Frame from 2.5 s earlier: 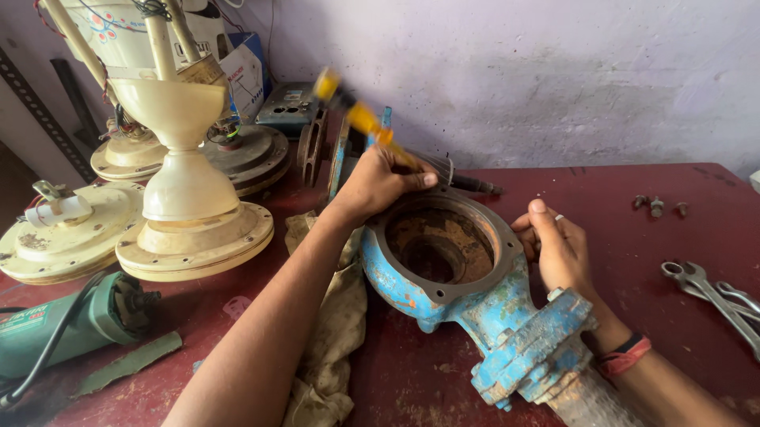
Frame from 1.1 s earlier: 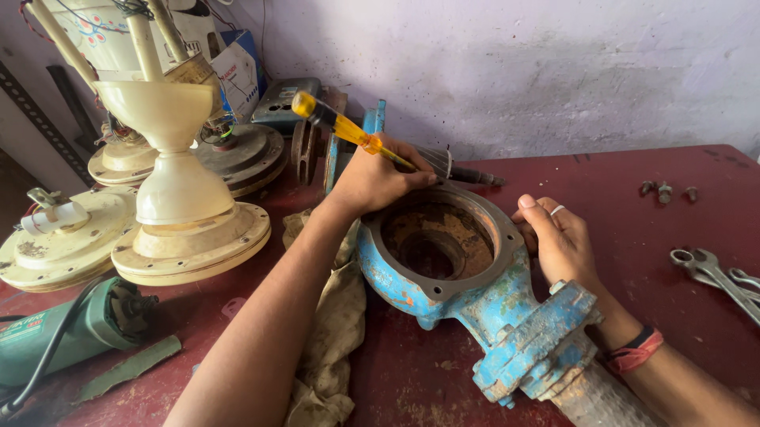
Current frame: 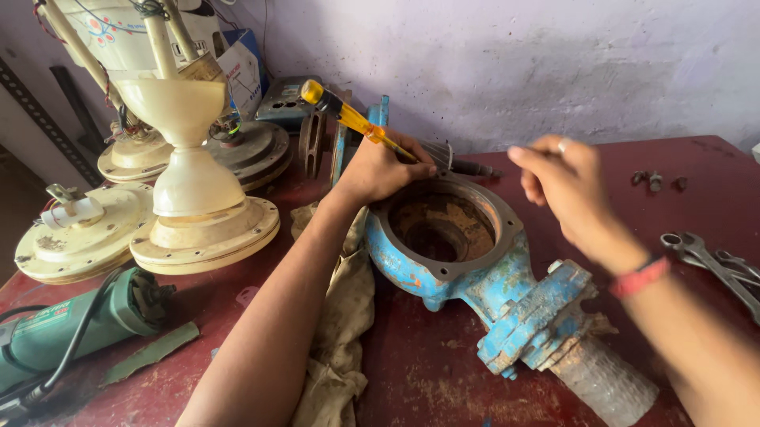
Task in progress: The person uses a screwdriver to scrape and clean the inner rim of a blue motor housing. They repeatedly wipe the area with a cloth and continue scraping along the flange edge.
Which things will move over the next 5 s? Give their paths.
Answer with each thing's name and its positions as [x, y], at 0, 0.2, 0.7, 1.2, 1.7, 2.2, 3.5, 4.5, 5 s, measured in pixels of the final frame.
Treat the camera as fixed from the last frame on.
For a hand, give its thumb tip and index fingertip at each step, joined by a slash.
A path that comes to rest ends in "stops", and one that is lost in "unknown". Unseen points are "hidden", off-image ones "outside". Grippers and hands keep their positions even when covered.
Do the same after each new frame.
yellow-handled screwdriver: [363, 127] [368, 125] [368, 97] [491, 74] [477, 85] [499, 78] [488, 84] stops
left hand: [432, 171]/[429, 168] [436, 171]/[430, 167] [445, 142]/[423, 153] [429, 188]/[439, 157] [425, 189]/[441, 171] stops
right hand: [516, 156]/[519, 169] [462, 160]/[455, 151] [437, 154]/[434, 140] [453, 138]/[457, 129] [445, 149]/[451, 139] [454, 143]/[460, 133] [443, 151]/[451, 139] stops

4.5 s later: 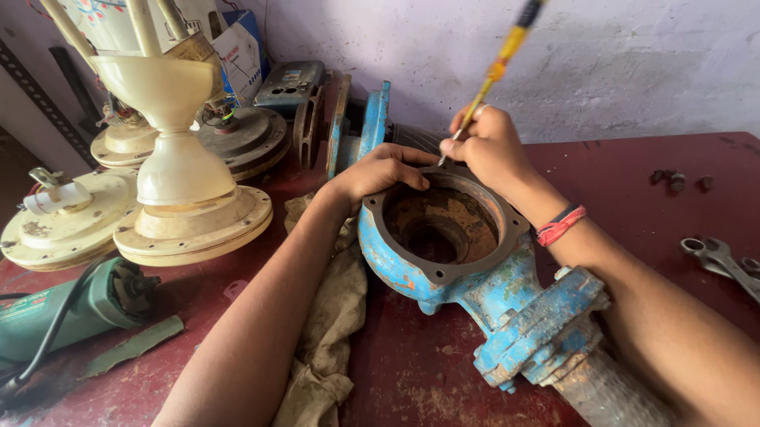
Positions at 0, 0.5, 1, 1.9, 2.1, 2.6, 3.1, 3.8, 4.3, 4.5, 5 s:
yellow-handled screwdriver: [496, 71] [503, 73] [490, 71] [506, 70] [495, 69] [499, 69] [474, 67] stops

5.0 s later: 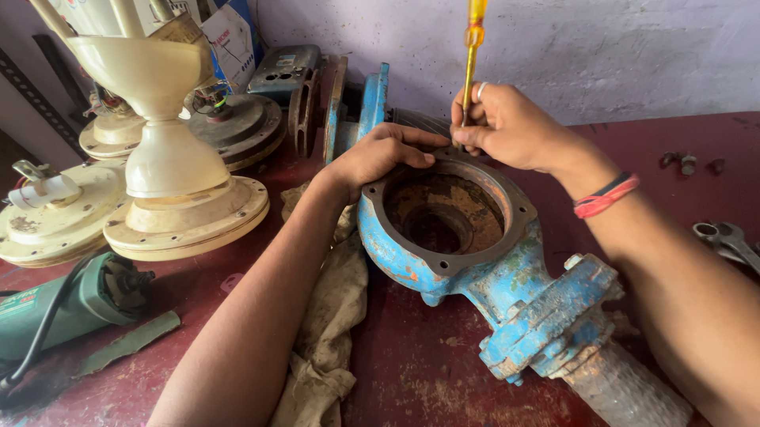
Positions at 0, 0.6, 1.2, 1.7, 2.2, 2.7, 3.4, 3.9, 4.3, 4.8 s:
yellow-handled screwdriver: [474, 43] [465, 43] [472, 41] [474, 41] [480, 42] [478, 43] [481, 65] [517, 52] [517, 49] [492, 46]
right hand: [457, 136]/[456, 125] [454, 133]/[454, 125] [457, 137]/[457, 127] [456, 137]/[457, 127] [458, 134]/[459, 125] [458, 136]/[460, 128] [465, 145]/[462, 140] [465, 128]/[466, 123] [462, 126]/[466, 121] [451, 134]/[456, 126]

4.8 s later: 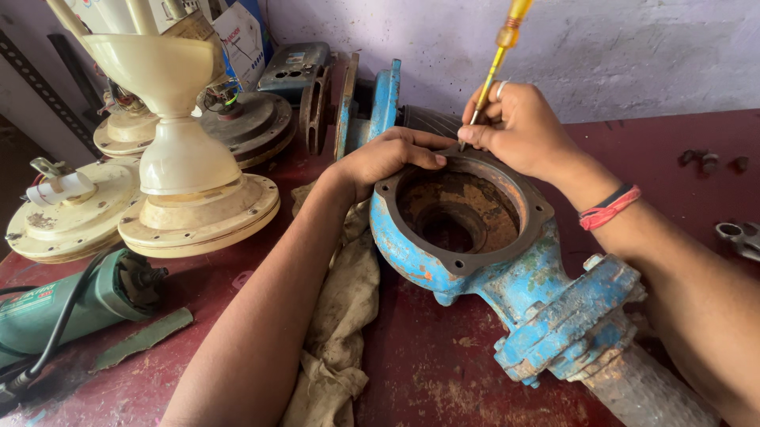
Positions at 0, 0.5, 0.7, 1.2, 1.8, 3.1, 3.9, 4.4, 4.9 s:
yellow-handled screwdriver: [505, 42] [508, 53] [533, 33] [546, 65] [538, 71] [544, 91] [573, 71] [575, 79] [589, 76]
left hand: [441, 163]/[457, 147] [440, 169]/[459, 149] [436, 180]/[458, 149] [430, 177]/[459, 145] [433, 174]/[460, 148] [431, 177]/[458, 150] [422, 150]/[453, 126] [422, 150]/[453, 128] [432, 146]/[456, 128]
right hand: [462, 131]/[467, 123] [463, 131]/[464, 136] [476, 103]/[473, 113] [463, 133]/[463, 130] [457, 136]/[460, 135] [452, 142]/[458, 143] [472, 137]/[480, 140] [472, 141]/[481, 143] [479, 142]/[490, 146]

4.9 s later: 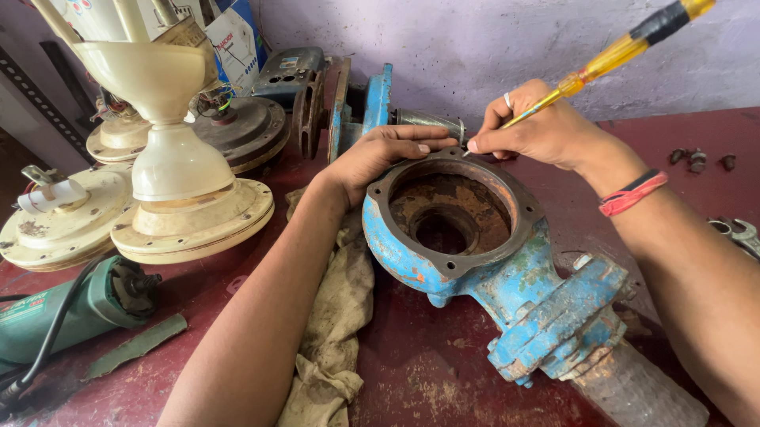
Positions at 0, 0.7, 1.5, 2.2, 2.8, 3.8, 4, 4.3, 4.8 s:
yellow-handled screwdriver: [577, 81] [579, 82] [573, 96] [570, 82] [569, 77] [568, 80] [571, 90] [569, 85] [569, 97]

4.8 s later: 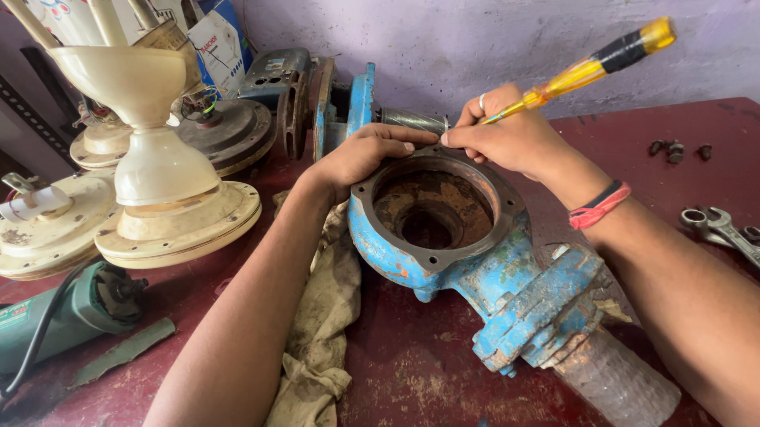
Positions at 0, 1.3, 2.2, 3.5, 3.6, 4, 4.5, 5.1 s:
yellow-handled screwdriver: [549, 91] [538, 81] [540, 130] [549, 131] [547, 135] [552, 130] [560, 129] [569, 127]
dirty beige cloth: [325, 299] [325, 299] [325, 299] [345, 307] [344, 308] [361, 302] [360, 297] [359, 295]
left hand: [412, 150]/[437, 140] [411, 151]/[437, 140] outside [413, 130]/[425, 126] [408, 104]/[420, 96] [462, 152]/[459, 151] [465, 162]/[461, 154] [469, 154]/[449, 145]
right hand: [450, 138]/[466, 143] [448, 137]/[462, 144] [447, 128]/[458, 136] [468, 101]/[479, 119] [471, 99]/[480, 118] [474, 96]/[484, 115] [470, 97]/[478, 120] [474, 95]/[478, 125]

